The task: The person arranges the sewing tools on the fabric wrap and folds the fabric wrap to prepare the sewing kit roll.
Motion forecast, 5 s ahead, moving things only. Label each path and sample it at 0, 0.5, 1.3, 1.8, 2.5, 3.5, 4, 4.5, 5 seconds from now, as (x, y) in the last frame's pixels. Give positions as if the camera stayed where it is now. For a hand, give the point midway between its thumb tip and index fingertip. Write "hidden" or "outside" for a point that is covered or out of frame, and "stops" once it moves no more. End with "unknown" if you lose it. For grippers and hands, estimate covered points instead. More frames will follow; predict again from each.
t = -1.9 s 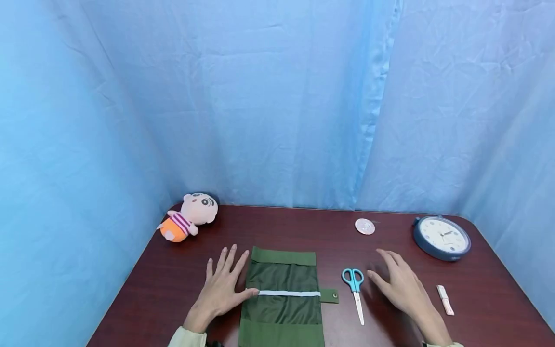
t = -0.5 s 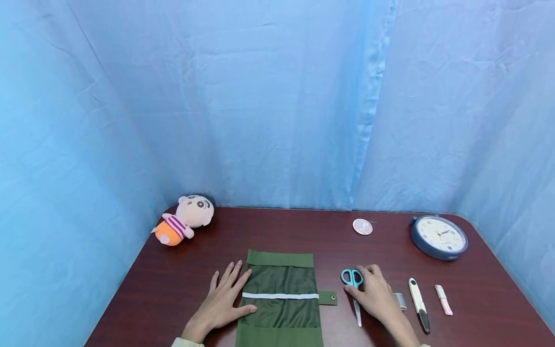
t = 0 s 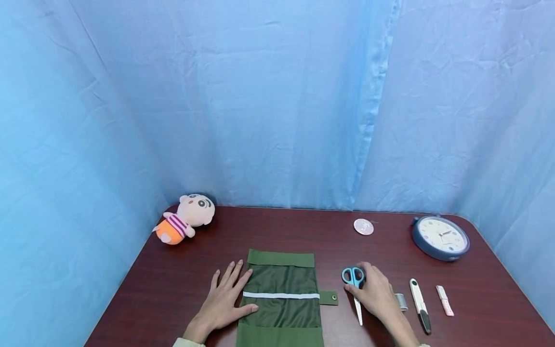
blue-handled scissors: (356, 291) (356, 289) (336, 267) (315, 261) (292, 261) (270, 266) (268, 276) (267, 284) (267, 288)
right hand: (355, 275) (358, 269) (343, 247) (324, 242) (301, 242) (280, 248) (275, 257) (274, 265) (275, 270)

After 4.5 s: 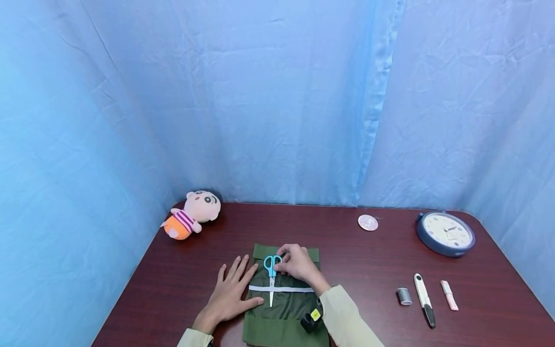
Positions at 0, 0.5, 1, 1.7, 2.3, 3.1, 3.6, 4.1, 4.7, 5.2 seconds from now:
blue-handled scissors: (272, 279) (272, 284) (271, 289) (269, 291) (268, 294) (271, 287) stops
green fabric wrap: (286, 293) (286, 293) (286, 293) (286, 293) (286, 293) (286, 293) (286, 293) (286, 290) (286, 287) (287, 282)
right hand: (279, 260) (280, 265) (280, 270) (279, 274) (276, 274) (312, 260) (354, 256) (386, 260) (398, 271) (401, 280)

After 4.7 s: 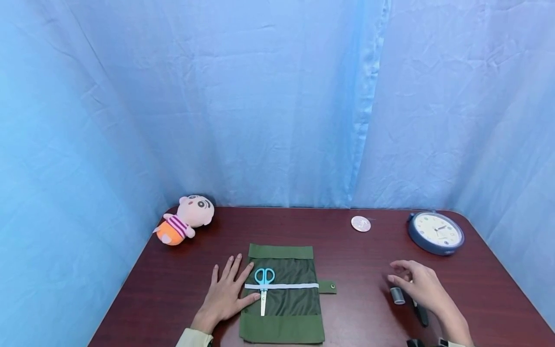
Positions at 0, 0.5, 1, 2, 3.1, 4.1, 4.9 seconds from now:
gray thread spool: (397, 296) (397, 296) (397, 296) (391, 295) (364, 270) (320, 261) (295, 263)
right hand: (391, 271) (394, 280) (393, 283) (389, 292) (364, 266) (322, 257) (298, 259)

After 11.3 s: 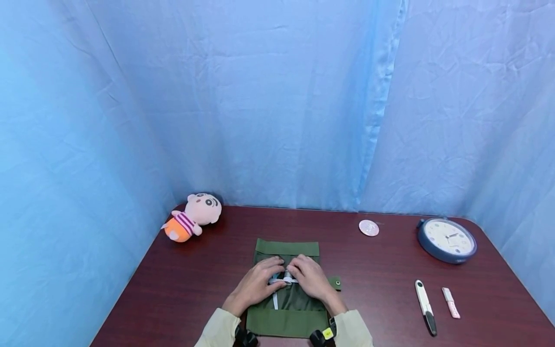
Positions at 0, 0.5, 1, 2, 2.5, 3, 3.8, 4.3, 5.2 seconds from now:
right hand: (293, 269) (292, 269) (292, 270) (292, 271) (291, 273) (291, 273) (291, 273) (305, 263) (383, 270)

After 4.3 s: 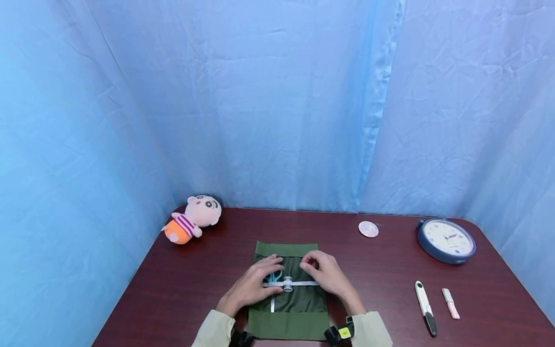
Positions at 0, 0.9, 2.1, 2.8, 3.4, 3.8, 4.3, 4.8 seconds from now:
left hand: (288, 277) (277, 268) (264, 277) stops
right hand: (305, 264) (382, 270) (437, 308) (428, 318) (433, 325) (434, 324) (453, 314) (461, 301)

